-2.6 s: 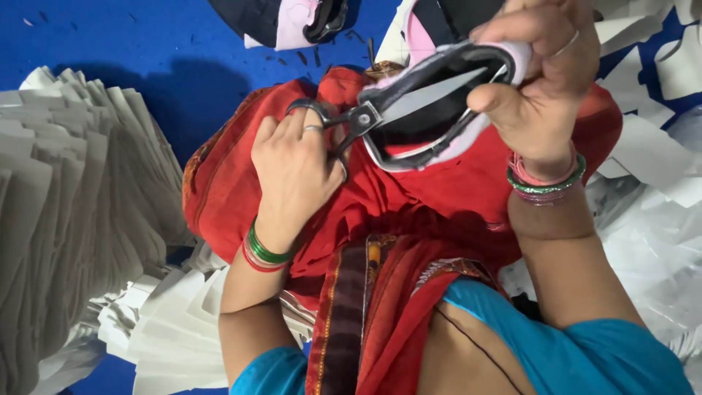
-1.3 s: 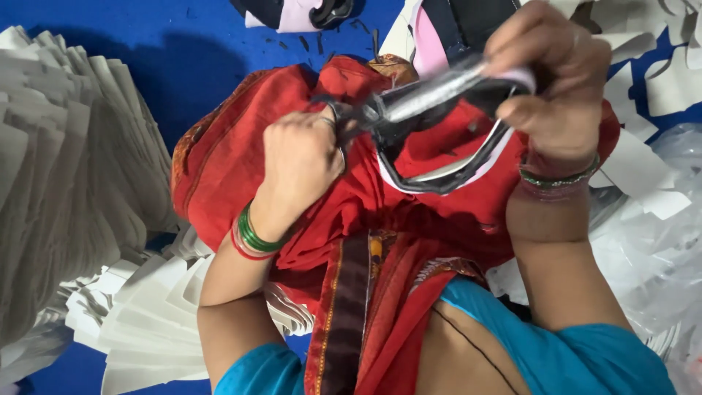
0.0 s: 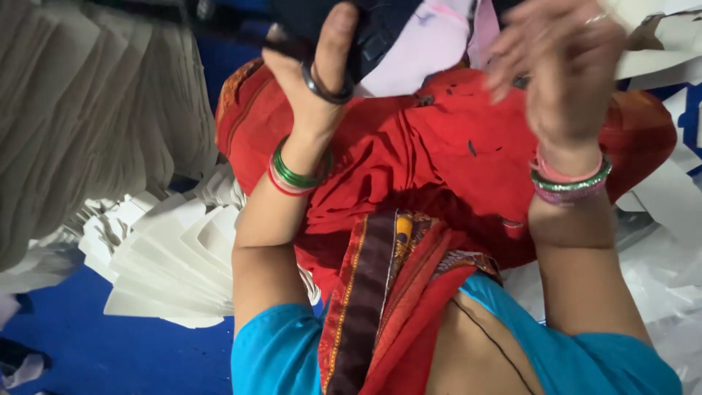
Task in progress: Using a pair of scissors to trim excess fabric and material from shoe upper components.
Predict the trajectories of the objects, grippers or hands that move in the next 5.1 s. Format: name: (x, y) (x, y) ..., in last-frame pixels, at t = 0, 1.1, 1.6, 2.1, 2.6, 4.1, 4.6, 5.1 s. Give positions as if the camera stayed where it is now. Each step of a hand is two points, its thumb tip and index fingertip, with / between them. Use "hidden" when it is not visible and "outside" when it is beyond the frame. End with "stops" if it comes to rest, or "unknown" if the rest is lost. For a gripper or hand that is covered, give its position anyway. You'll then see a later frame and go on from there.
black-handled scissors: (214, 15) (448, 145) (509, 114) (267, 13) (294, 18) outside outside outside
navy and pink shoe upper: (378, 38) (497, 19) (490, 14) (466, 16) (442, 18) hidden hidden hidden
left hand: (348, 15)/(340, 18) (430, 217)/(430, 230) (466, 173)/(448, 220) (384, 95)/(388, 71) (404, 79)/(411, 62) outside outside outside
right hand: (528, 34)/(523, 28) outside (635, 1)/outside unknown

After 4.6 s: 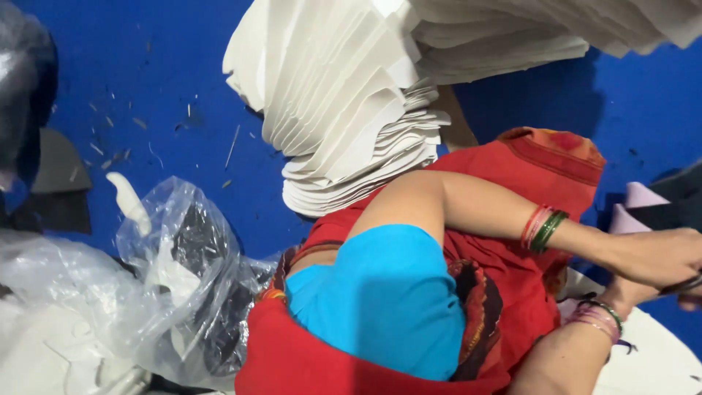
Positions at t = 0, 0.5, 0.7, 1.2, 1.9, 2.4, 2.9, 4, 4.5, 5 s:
black-handled scissors: (686, 285) outside outside outside outside outside outside outside outside outside
left hand: (697, 292)/(689, 296) outside outside outside outside outside (699, 337)/(695, 304) (656, 378)/(618, 359) (670, 359)/(629, 342) outside

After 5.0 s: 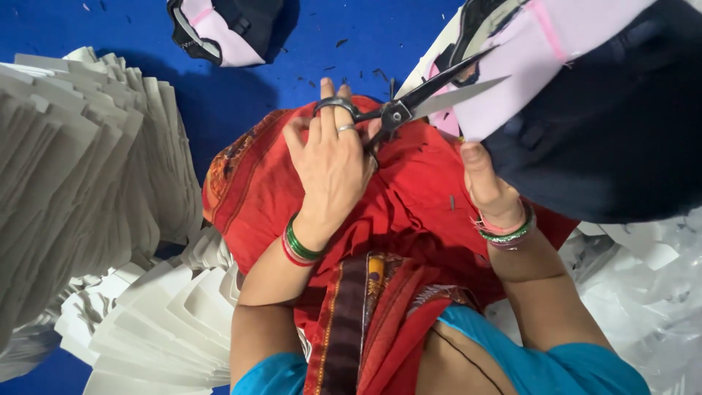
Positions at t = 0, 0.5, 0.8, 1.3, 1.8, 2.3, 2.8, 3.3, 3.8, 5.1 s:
black-handled scissors: (396, 114) (393, 118) (364, 105) (434, 138) (430, 139) (432, 136) (394, 112) (409, 114) (421, 115) (374, 97)
navy and pink shoe upper: (576, 99) (528, 78) (559, 77) (592, 102) (591, 112) (584, 96) (566, 85) (558, 102) (568, 115) (477, 110)
left hand: (376, 117)/(339, 89) (375, 124)/(356, 103) (388, 132)/(372, 132) (413, 170)/(394, 161) (413, 175)/(391, 166) (430, 174)/(392, 182) (388, 136)/(369, 117) (377, 115)/(365, 92) (388, 134)/(377, 125) (429, 146)/(411, 118)
right hand: (474, 140)/(470, 123) (505, 123)/(504, 77) (551, 109)/(536, 59) (502, 121)/(519, 86) (491, 122)/(516, 88) (506, 102)/(530, 65) (561, 87)/(547, 60) (527, 121)/(534, 81) (513, 125)/(545, 93) (529, 132)/(471, 71)

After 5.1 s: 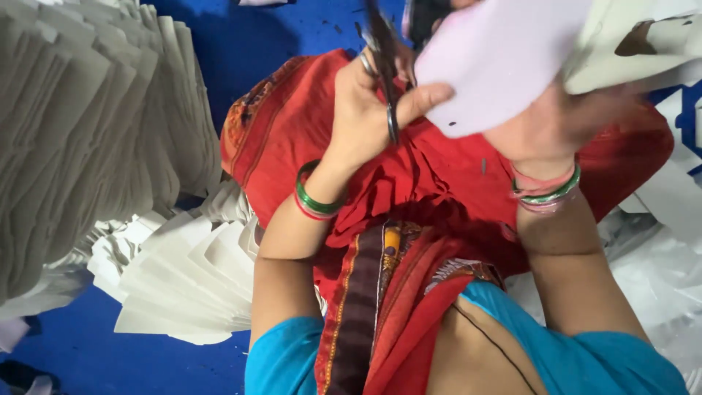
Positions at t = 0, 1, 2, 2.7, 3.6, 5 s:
black-handled scissors: (382, 49) (430, 85) (450, 98) (444, 84) (408, 77) (419, 73)
navy and pink shoe upper: (505, 60) (589, 42) (605, 51) (601, 52) (579, 53) (573, 62)
left hand: (447, 106)/(425, 74) (387, 124)/(387, 88) (395, 139)/(391, 126) (394, 125)/(399, 94) (365, 115)/(369, 82) (404, 98)/(387, 70)
right hand: (569, 88)/(500, 9) (626, 48)/(616, 13) (561, 59)/(594, 21) (535, 67)/(561, 19) (607, 47)/(602, 6) (583, 55)/(590, 14)

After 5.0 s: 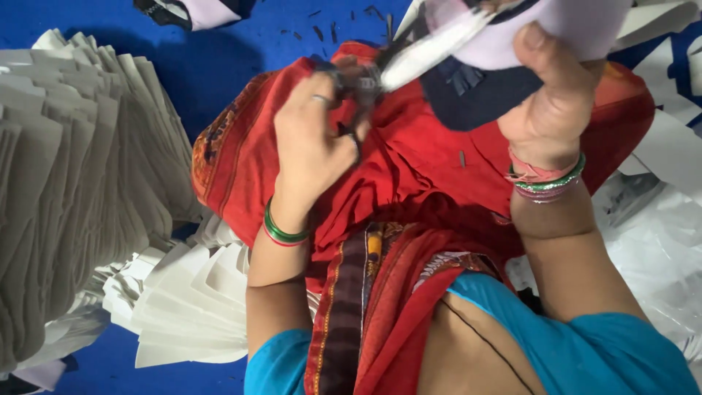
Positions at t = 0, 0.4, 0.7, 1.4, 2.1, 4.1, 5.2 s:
black-handled scissors: (371, 81) (391, 82) (402, 84) (377, 85) (388, 81) hidden (216, 28)
navy and pink shoe upper: (192, 12) (192, 12) (192, 12) (192, 12) (192, 12) hidden outside
left hand: (360, 108)/(338, 83) (347, 125)/(341, 67) (352, 125)/(350, 102) (328, 102)/(327, 60) (343, 126)/(342, 71) unknown
right hand: (523, 46)/(524, 2) (514, 53)/(516, 19) (507, 53)/(506, 22) (504, 59)/(507, 19) (522, 47)/(533, 11) (376, 92)/(376, 72) (522, 5)/outside

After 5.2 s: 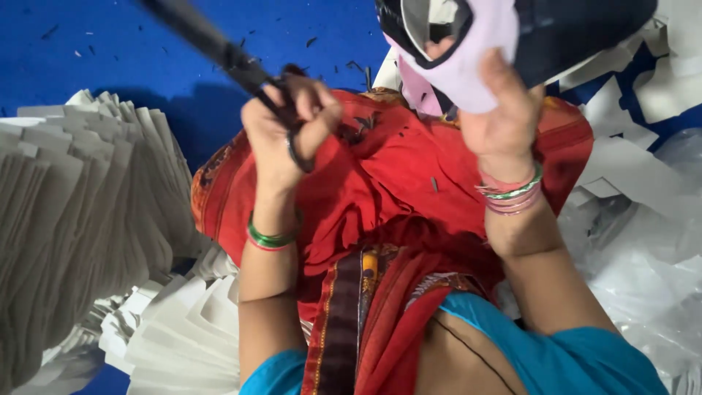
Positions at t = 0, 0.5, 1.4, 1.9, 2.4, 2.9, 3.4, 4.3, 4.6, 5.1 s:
black-handled scissors: (244, 68) (313, 99) (396, 121) (402, 117) (417, 123) (401, 113) (387, 124) (386, 124) (387, 122) (380, 125)
navy and pink shoe upper: (510, 46) (455, 72) (507, 76) (518, 76) (526, 77) (523, 81) (531, 82) (528, 78) (525, 75) (540, 75)
left hand: (342, 116)/(313, 121) (386, 133)/(345, 128) (401, 161)/(364, 159) (405, 147)/(374, 149) (425, 168)/(407, 158) (412, 161)/(399, 153) (357, 160)/(344, 150) (374, 157)/(354, 148) (380, 157)/(346, 162) (367, 160)/(354, 142)
right hand: (487, 61)/(466, 31) (473, 118)/(443, 60) (514, 87)/(501, 40) (493, 99)/(481, 46) (491, 98)/(503, 32) (502, 93)/(495, 34) (500, 113)/(515, 60) (490, 94)/(503, 43) (485, 99)/(503, 47) (489, 92)/(503, 41)

